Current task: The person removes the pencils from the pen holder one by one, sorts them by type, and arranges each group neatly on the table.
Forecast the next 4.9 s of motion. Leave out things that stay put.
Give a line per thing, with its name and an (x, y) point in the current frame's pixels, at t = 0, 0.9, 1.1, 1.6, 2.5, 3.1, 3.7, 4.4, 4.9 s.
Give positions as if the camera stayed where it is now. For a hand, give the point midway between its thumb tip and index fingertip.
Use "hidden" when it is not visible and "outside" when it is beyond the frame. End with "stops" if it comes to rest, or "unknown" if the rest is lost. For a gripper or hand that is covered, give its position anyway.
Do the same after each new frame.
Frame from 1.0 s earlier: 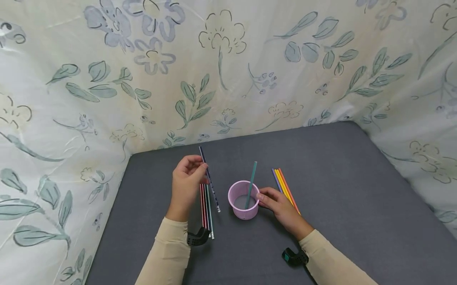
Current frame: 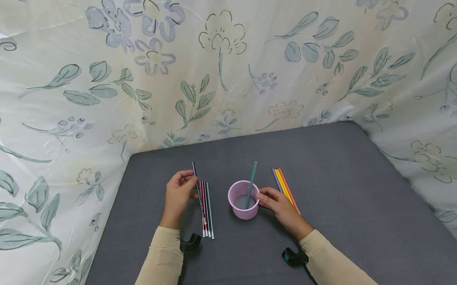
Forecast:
dark blue striped pencil: (199, 195) (198, 205) (199, 207) (201, 212) (199, 204) stops
left hand: (196, 176) (197, 189) (197, 190) (198, 191) (204, 182) (216, 177) (232, 173) (247, 169) (254, 169)

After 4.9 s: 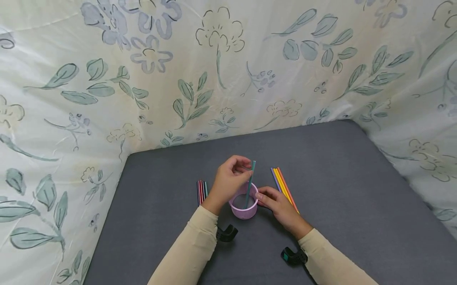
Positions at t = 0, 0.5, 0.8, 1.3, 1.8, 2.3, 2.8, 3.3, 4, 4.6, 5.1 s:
teal striped pencil: (250, 184) (248, 184) (248, 184) (248, 184) (245, 182) (237, 178) (229, 175) (223, 174) (210, 172) (204, 184) (198, 199)
left hand: (253, 167) (254, 168) (253, 168) (251, 167) (246, 165) (237, 158) (225, 156) (217, 153) (203, 150) (199, 162) (194, 177)

